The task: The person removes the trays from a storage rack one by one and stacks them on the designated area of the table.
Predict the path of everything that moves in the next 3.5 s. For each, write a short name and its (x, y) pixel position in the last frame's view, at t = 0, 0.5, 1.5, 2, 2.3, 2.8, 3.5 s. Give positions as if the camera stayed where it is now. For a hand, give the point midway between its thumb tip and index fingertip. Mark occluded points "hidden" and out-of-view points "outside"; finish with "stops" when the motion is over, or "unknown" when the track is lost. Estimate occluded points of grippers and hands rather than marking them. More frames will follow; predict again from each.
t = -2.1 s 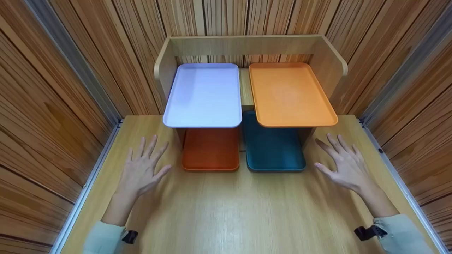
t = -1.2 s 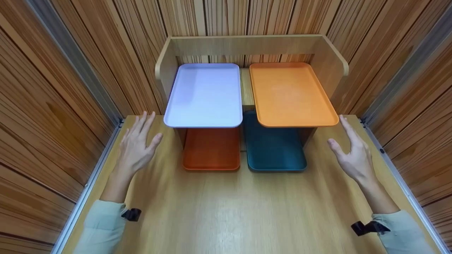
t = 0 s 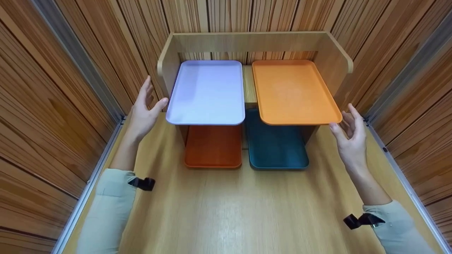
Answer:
left hand: (161, 87) (165, 81) (169, 75) stops
right hand: (344, 114) (345, 111) (336, 109) stops

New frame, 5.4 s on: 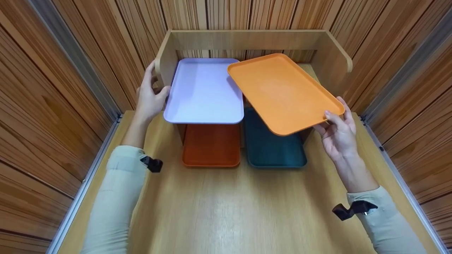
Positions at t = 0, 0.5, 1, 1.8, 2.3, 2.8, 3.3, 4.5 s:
light orange tray: hidden (281, 97) (276, 109) (269, 130) (271, 143) (269, 160) (267, 175) (262, 188)

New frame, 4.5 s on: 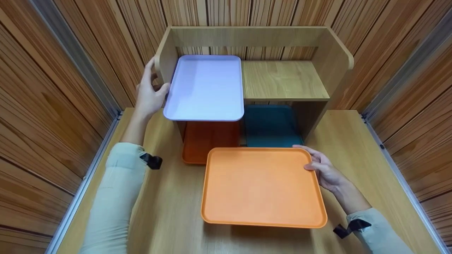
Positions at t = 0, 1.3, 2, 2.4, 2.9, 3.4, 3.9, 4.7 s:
light orange tray: (262, 186) (251, 200) stops
right hand: (302, 158) (286, 173) (284, 175) (284, 176) (285, 178) (287, 176) (290, 164) (276, 141)

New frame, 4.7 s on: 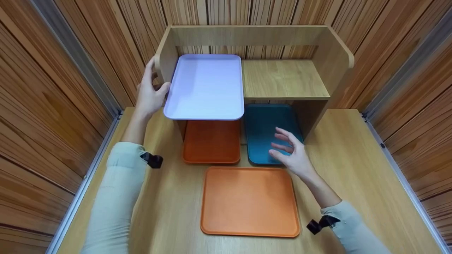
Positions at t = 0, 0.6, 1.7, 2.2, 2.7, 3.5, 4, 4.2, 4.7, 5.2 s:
lavender tray: (206, 85) (206, 85) (206, 85) (206, 85) (205, 85) (209, 86) (213, 88) (215, 89) (218, 92) (222, 96)
right hand: (277, 140) (263, 128) (247, 107) (238, 104) (235, 104) (241, 105) (246, 105) (249, 107) (254, 109) (263, 111)

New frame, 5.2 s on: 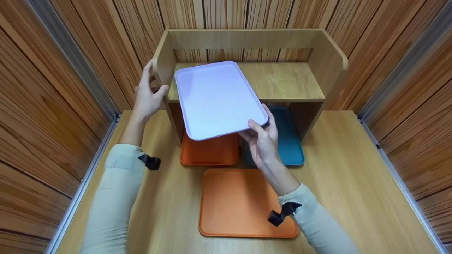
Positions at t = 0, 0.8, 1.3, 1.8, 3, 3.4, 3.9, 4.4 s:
lavender tray: (219, 98) (228, 103) (236, 108) (242, 114) (244, 140) (244, 150) (245, 163) (248, 172)
right hand: (260, 113) (276, 115) (286, 118) (295, 120) (298, 134) (296, 135) (293, 142) (292, 147)

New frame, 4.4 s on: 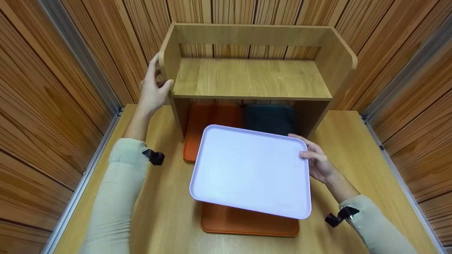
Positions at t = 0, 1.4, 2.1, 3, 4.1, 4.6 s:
lavender tray: (252, 170) (255, 194) (253, 198) stops
right hand: (297, 146) (292, 165) (288, 168) (288, 170) (289, 172) (288, 174)

